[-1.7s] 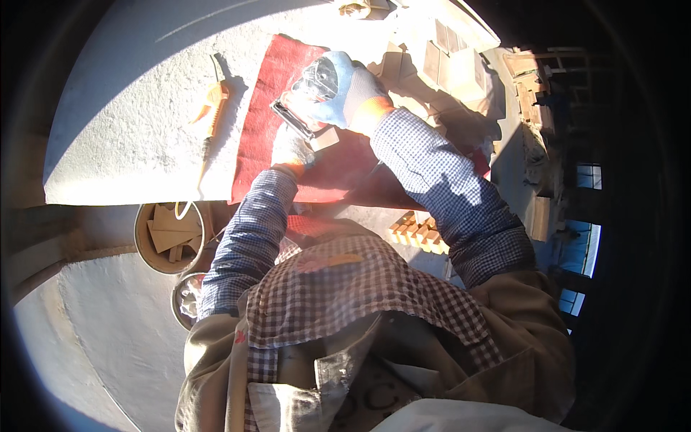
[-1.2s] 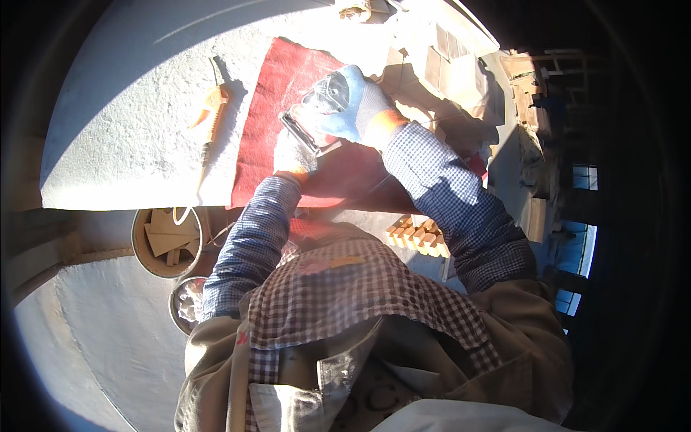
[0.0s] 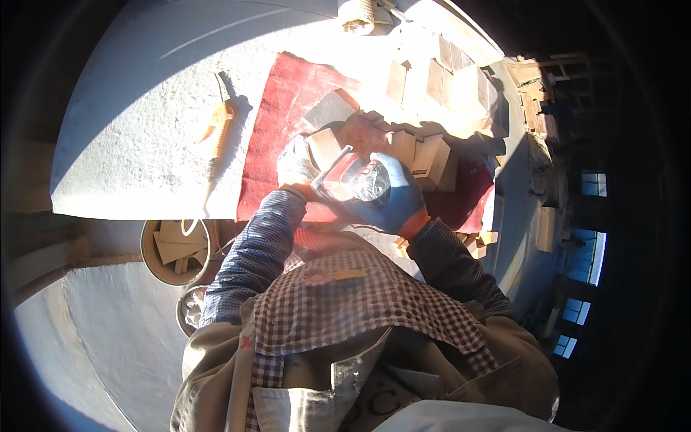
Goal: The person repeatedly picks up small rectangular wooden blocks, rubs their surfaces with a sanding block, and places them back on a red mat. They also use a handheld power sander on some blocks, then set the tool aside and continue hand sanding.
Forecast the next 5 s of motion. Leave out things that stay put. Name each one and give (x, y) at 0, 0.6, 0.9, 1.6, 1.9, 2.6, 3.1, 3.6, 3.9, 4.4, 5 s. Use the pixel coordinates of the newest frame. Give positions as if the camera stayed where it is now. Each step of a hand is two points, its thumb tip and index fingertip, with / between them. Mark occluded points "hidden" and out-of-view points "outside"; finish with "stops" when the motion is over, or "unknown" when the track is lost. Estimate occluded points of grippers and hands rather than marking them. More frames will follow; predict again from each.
red and black power sander: (354, 179) (373, 175) (357, 174) (333, 179) (316, 154) (335, 187) (340, 180) (328, 162) (353, 194) (360, 182) (392, 193)
rectangular wooden block: (324, 147) (324, 148) (318, 147) (306, 152) (308, 153) (312, 154) (315, 155) (308, 144) (314, 160) (314, 160) (317, 173)
left hand: (324, 159)/(308, 138) (325, 159)/(306, 137) (320, 161)/(303, 137) (320, 192)/(297, 154) (319, 183)/(295, 151) (315, 179)/(297, 148) (318, 182)/(299, 152) (318, 185)/(295, 148) (316, 182)/(296, 156) (320, 189)/(295, 154) (308, 183)/(305, 162)
right hand: (351, 202)/(375, 154) (373, 187)/(385, 148) (362, 204)/(363, 171) (328, 191)/(344, 144) (310, 164)/(328, 120) (327, 199)/(343, 153) (332, 193)/(354, 150) (322, 178)/(345, 135) (351, 207)/(369, 167) (361, 192)/(373, 154) (391, 209)/(404, 166)

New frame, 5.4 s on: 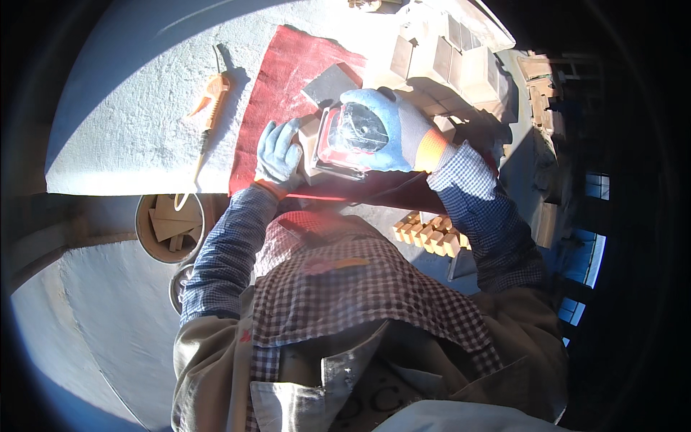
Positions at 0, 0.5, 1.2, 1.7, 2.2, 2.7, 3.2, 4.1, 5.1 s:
red and black power sander: (351, 137) (376, 159) (322, 152) (326, 171) (334, 177) (310, 189) (300, 178) (300, 147) (290, 126)
rectangular wooden block: (309, 146) (298, 149) (289, 147) stops
left hand: (306, 158)/(300, 144) (312, 178)/(310, 165) (339, 168)/(333, 147) (338, 178)/(335, 163) (346, 181)/(342, 162) (281, 190)/(274, 177) (262, 194)/(285, 190) (268, 188)/(290, 186) (252, 176)/(266, 175)
right hand: (356, 156)/(350, 99) (374, 180)/(394, 133) (314, 176)/(323, 136) (316, 190)/(325, 147) (318, 191)/(331, 146) (310, 198)/(314, 151) (303, 189)/(312, 138) (297, 160)/(316, 115) (292, 148)/(312, 107)

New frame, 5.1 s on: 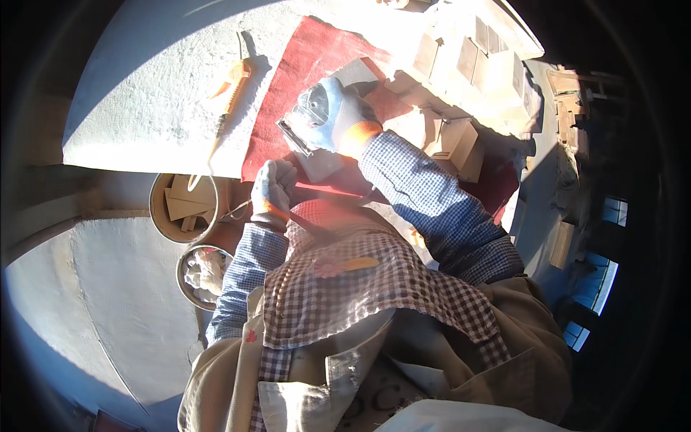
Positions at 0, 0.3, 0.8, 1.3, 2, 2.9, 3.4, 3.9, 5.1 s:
red and black power sander: (308, 117) (343, 177) (334, 129) (337, 201) (386, 180) (364, 194) (383, 182) (405, 197) (481, 180)
rectangular wooden block: (320, 161) (310, 145) (307, 155) (311, 148) (308, 144) (320, 145) (324, 142) (335, 146) (311, 134)
left hand: (267, 164)/(282, 164) (271, 154)/(285, 155) (302, 152)/(279, 133) (298, 155)/(280, 133) (310, 154)/(286, 129) (313, 151)/(293, 121) (316, 146)/(298, 113) (401, 230)/(412, 205) (319, 158)/(282, 131)
right hand: (307, 139)/(331, 99) (345, 197)/(353, 149) (344, 134)/(352, 106) (335, 212)/(351, 184) (383, 190)/(412, 166) (357, 204)/(385, 177) (369, 192)/(407, 169) (383, 216)/(398, 204) (478, 173)/(487, 172)

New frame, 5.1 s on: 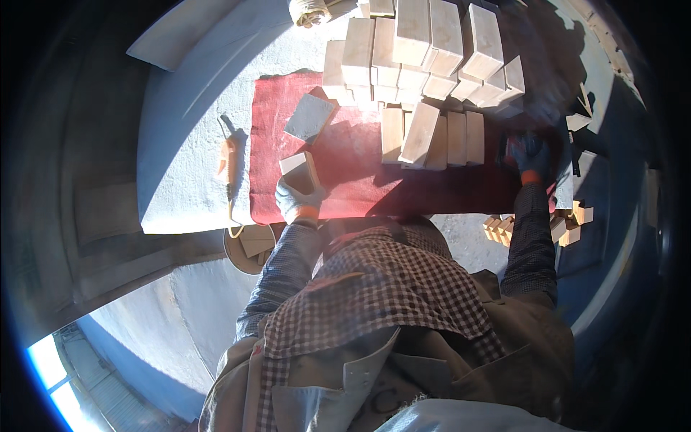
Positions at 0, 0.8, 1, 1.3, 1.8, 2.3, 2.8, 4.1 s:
red and black power sander: (520, 151) (522, 167) stops
grey sanding block: (310, 117) (310, 117) (312, 118) (314, 108) (298, 168) (289, 158) (347, 156) (345, 161)
left hand: (321, 189)/(283, 177) (307, 196)/(281, 175) (305, 192)/(287, 179) (308, 189)/(290, 179) (310, 189)/(291, 176) (303, 184)/(290, 172) (310, 185)/(276, 164) (313, 170)/(288, 148)
right hand: (514, 145)/(526, 138) (357, 156)/(355, 129) (337, 132)/(319, 115) (334, 110)/(334, 106) (296, 138)/(300, 115) (272, 151)/(280, 122) (336, 117)/(357, 122) (335, 118)/(359, 116)

